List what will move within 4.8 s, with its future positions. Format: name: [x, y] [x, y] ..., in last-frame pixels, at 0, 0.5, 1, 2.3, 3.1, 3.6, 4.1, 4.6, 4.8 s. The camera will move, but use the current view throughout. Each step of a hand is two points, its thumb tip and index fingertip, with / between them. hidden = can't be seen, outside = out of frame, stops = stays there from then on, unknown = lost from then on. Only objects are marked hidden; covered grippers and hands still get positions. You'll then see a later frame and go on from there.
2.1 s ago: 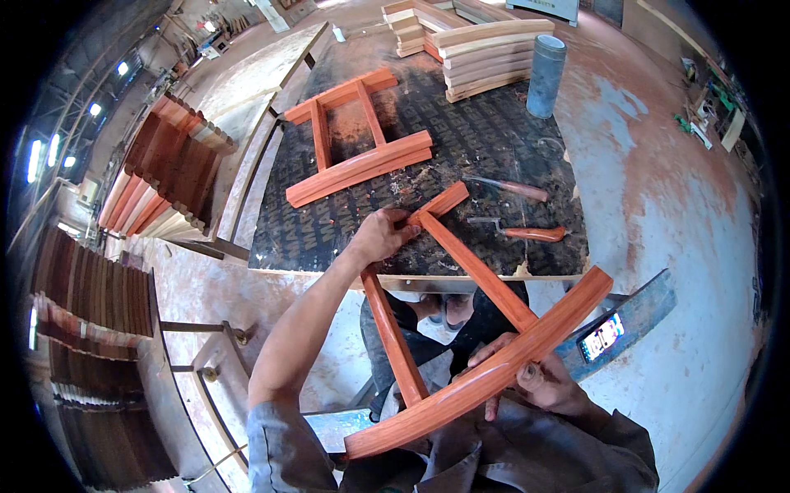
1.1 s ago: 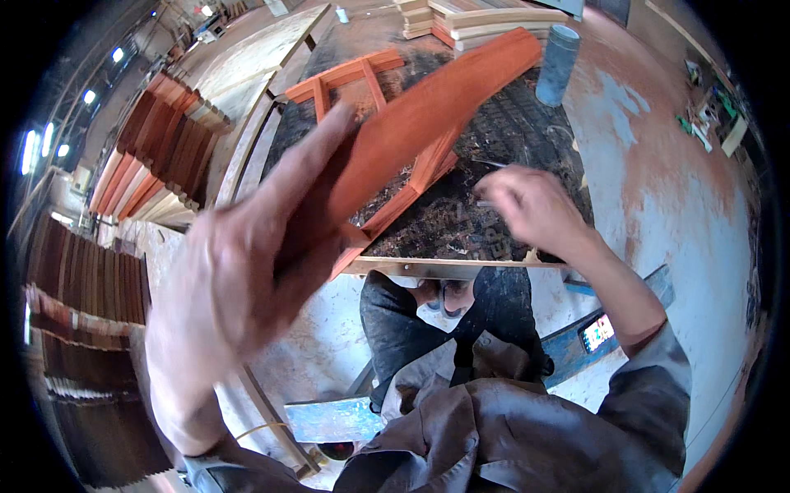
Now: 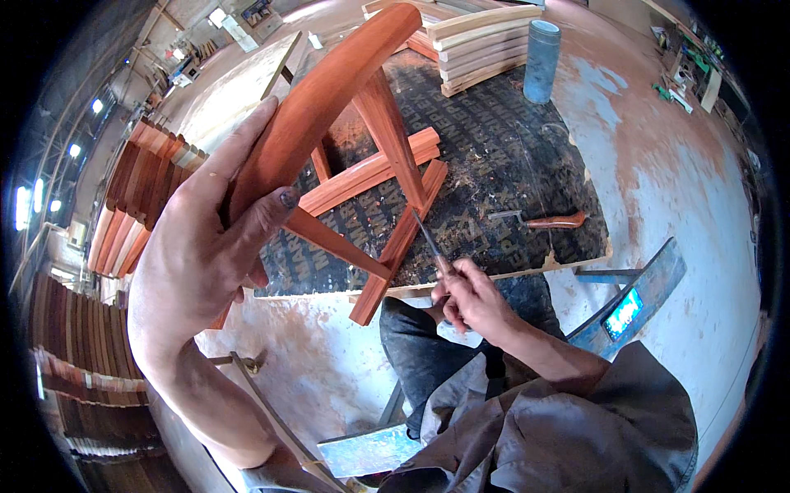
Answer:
red wooden chair-back frame: [352, 185] [346, 184] [344, 191] [358, 177] [497, 274] [457, 258] [344, 191] [349, 214] [360, 202]
narrow chisel with brown handle: [438, 254] [436, 254] [432, 249] [427, 233] [631, 279] [611, 293] [547, 212] [550, 221] [500, 229]
left hand: [285, 199]/[270, 114] [287, 201]/[268, 118] [288, 202]/[265, 119] [297, 205]/[278, 119] [450, 241]/[429, 206] [360, 189]/[346, 177] [247, 137]/[234, 76] [328, 121]/[280, 124] [348, 100]/[296, 116]
right hand: [449, 275]/[443, 275] [449, 284]/[440, 248] [434, 286]/[430, 240] [438, 264]/[427, 222] [596, 288]/[580, 284] [563, 310]/[543, 307] [548, 230]/[554, 215] [537, 234]/[548, 221] [497, 262]/[497, 232]

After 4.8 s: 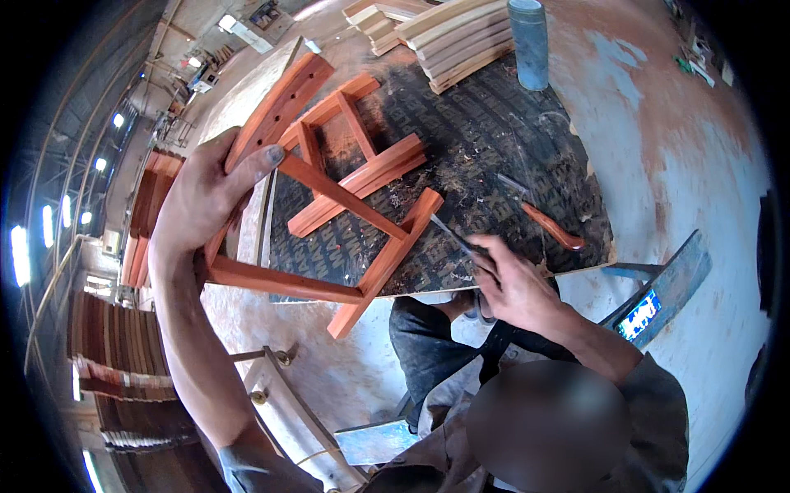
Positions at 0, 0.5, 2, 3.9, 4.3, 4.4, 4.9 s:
red wooden chair-back frame: [318, 234] [322, 223] [301, 234] [299, 238] [289, 243] [292, 246] [306, 242]
narrow chisel with brown handle: [467, 246] [436, 245] [429, 264] [391, 300] [382, 304] [387, 317] [376, 312]
left hand: [283, 151]/[260, 159] [273, 152]/[252, 155] [285, 147]/[266, 140] [288, 135]/[238, 155] [265, 140]/[229, 164] [272, 131]/[242, 161] [291, 115]/[267, 137]
right hand: [482, 272]/[482, 241] [458, 271]/[443, 245] [458, 296]/[432, 263] [413, 335]/[393, 301] [410, 330]/[385, 302] [428, 350]/[398, 322] [409, 336]/[386, 312]

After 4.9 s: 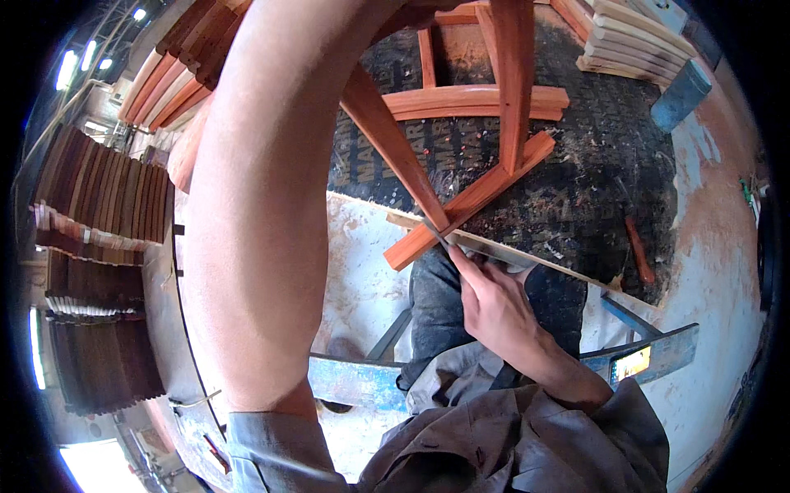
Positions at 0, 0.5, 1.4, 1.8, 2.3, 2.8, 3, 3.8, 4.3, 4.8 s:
red wooden chair-back frame: [451, 123] [499, 126] [526, 125] [528, 116] [507, 119] [492, 116] [503, 116] [477, 123] [478, 119] [469, 130]
narrow chisel with brown handle: [448, 245] [597, 197] [609, 217] stops
scraper knife with red-orange handle: [634, 238] [634, 238] [545, 215] [538, 186] [552, 250] [521, 201] [519, 200] [473, 237] [467, 238] [455, 262]
left hand: outside [535, 7]/outside [557, 33]/[494, 7] [567, 33]/[504, 2] [566, 26]/outside [593, 33]/outside [595, 34]/outside [594, 34]/outside [591, 24]/outside [585, 14]/outside
right hand: [472, 289]/[461, 250] [596, 236]/[603, 207] [542, 247]/[552, 198] [542, 234]/[545, 183] [552, 280]/[561, 232] [528, 253]/[533, 195] [525, 250]/[529, 192] [478, 276]/[472, 224] [477, 273]/[472, 225] [462, 320]/[457, 262]

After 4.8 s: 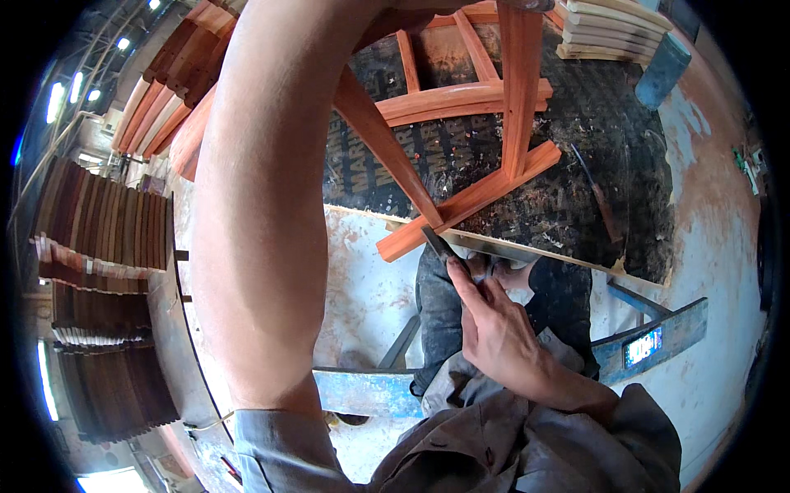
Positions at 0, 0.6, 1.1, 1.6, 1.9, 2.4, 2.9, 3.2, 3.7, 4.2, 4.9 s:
red wooden chair-back frame: [451, 129] [444, 128] [451, 128] [436, 121] [392, 115] [327, 149] [298, 244] [295, 231] [332, 152] [367, 135] [364, 134]
red wooden chair-back frame: [444, 59] [444, 59] [444, 59] [444, 59] [444, 59] [444, 59] [449, 41] [456, 54] [525, 74] [524, 73] [525, 37]
red wooden chair-back frame: [446, 69] [446, 69] [446, 69] [446, 69] [446, 69] [446, 69] [450, 51] [457, 65] [522, 87] [521, 88] [545, 87]
scraper knife with red-orange handle: [454, 263] [449, 256] [442, 248] [559, 317] [640, 212] [632, 198] [465, 96] [476, 107] [579, 119] [581, 122] outside
left hand: [548, 1]/outside [557, 11]/outside [515, 5]/outside [482, 7]/outside [294, 100]/[255, 89] [254, 238]/[271, 243] [270, 325]/[288, 330] [266, 305]/[283, 313] [279, 212]/[289, 223] [322, 188]/[329, 215] [510, 69]/outside
right hand: [468, 319]/[456, 262] [457, 311]/[450, 249] [455, 308]/[445, 248] [559, 327]/[562, 299] [633, 229]/[641, 207] [625, 213]/[632, 197] [479, 113]/[468, 97] [501, 114]/[488, 102] [589, 131]/[588, 119] [590, 138]/[589, 122] [588, 46]/[592, 16]

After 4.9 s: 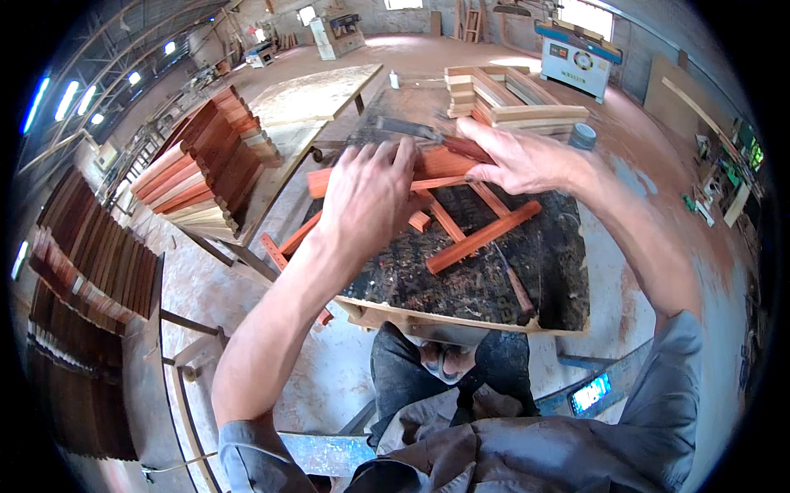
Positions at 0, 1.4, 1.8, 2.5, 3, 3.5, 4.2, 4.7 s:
red wooden chair-back frame: [426, 179] [456, 231] [422, 226] [444, 219] [436, 223] [434, 222] [428, 223] [436, 213]
narrow chisel with brown handle: [515, 281] [535, 266] [516, 297] [498, 291] [514, 297] [499, 290] [493, 291] [477, 296]
scraper knife with red-orange handle: [454, 143] [557, 274] stops
left hand: [421, 197]/[405, 143] [471, 174]/[429, 162] [442, 152]/[403, 148] [465, 165]/[424, 147] [458, 162]/[416, 143] [455, 159]/[415, 139] [454, 153]/[407, 137] [456, 158]/[427, 138]
right hand: [474, 172]/[479, 149] [527, 290]/[535, 283] [507, 328]/[515, 303] [493, 332]/[492, 299] [500, 334]/[506, 315] [493, 330]/[495, 295] [485, 326]/[487, 291] [479, 339]/[478, 304]

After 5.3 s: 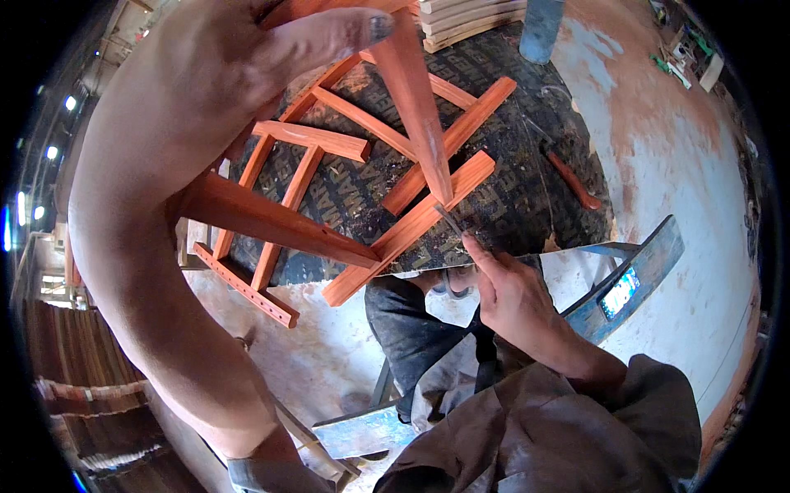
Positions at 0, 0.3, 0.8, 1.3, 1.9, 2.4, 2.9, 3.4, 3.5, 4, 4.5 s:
red wooden chair-back frame: [352, 166] [350, 167] [338, 165] [336, 168] [335, 171] [338, 173] [318, 176] [323, 176] [329, 172] [342, 164] [420, 128]
narrow chisel with brown handle: [463, 233] [465, 230] [462, 224] [475, 210] [470, 212] [461, 215] [459, 228] [456, 220] [450, 210] [461, 242] [445, 259]
left hand: [430, 8]/[314, 41] [412, 22]/[309, 45] [428, 28]/[323, 37] [421, 27]/[308, 61] [440, 19]/[329, 52] [439, 20]/[336, 31] outside/[308, 49] outside/[300, 47] outside/[301, 49] [354, 11]/[285, 43] [414, 51]/outside
right hand: [482, 274]/[467, 230] [480, 276]/[469, 230] [482, 254]/[463, 219] [513, 230]/[475, 206] [511, 227]/[475, 211] [501, 229]/[469, 212] [490, 262]/[468, 223] [480, 260]/[463, 221] [473, 248]/[456, 210] [480, 277]/[467, 239] [466, 295]/[453, 258]

